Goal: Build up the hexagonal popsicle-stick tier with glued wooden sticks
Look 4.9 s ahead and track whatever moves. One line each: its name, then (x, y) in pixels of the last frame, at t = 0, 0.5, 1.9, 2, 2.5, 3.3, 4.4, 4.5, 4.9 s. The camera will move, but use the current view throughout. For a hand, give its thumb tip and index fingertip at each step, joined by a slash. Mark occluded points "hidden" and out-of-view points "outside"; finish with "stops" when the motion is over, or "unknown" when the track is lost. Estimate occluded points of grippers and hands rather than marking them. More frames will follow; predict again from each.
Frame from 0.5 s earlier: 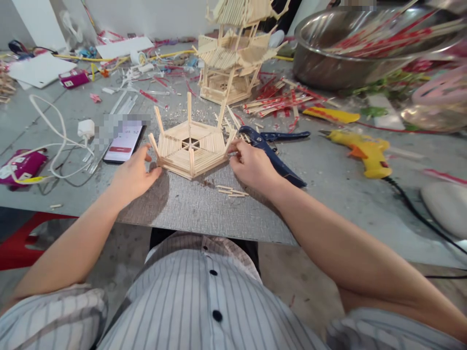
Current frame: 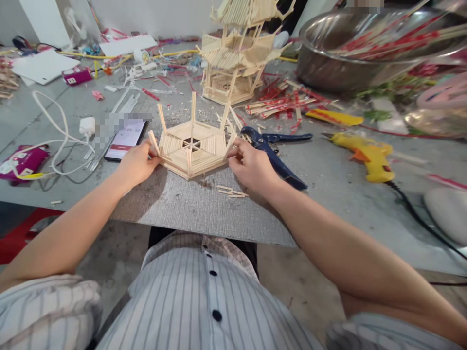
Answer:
left hand: (160, 159)/(158, 154) (156, 148)/(157, 136) (169, 166)/(162, 162) (166, 164)/(160, 161) (164, 161)/(159, 157) stops
right hand: (233, 161)/(225, 145) (223, 167)/(216, 153) (234, 154)/(232, 147) (233, 156)/(229, 151) (229, 160)/(226, 156) stops

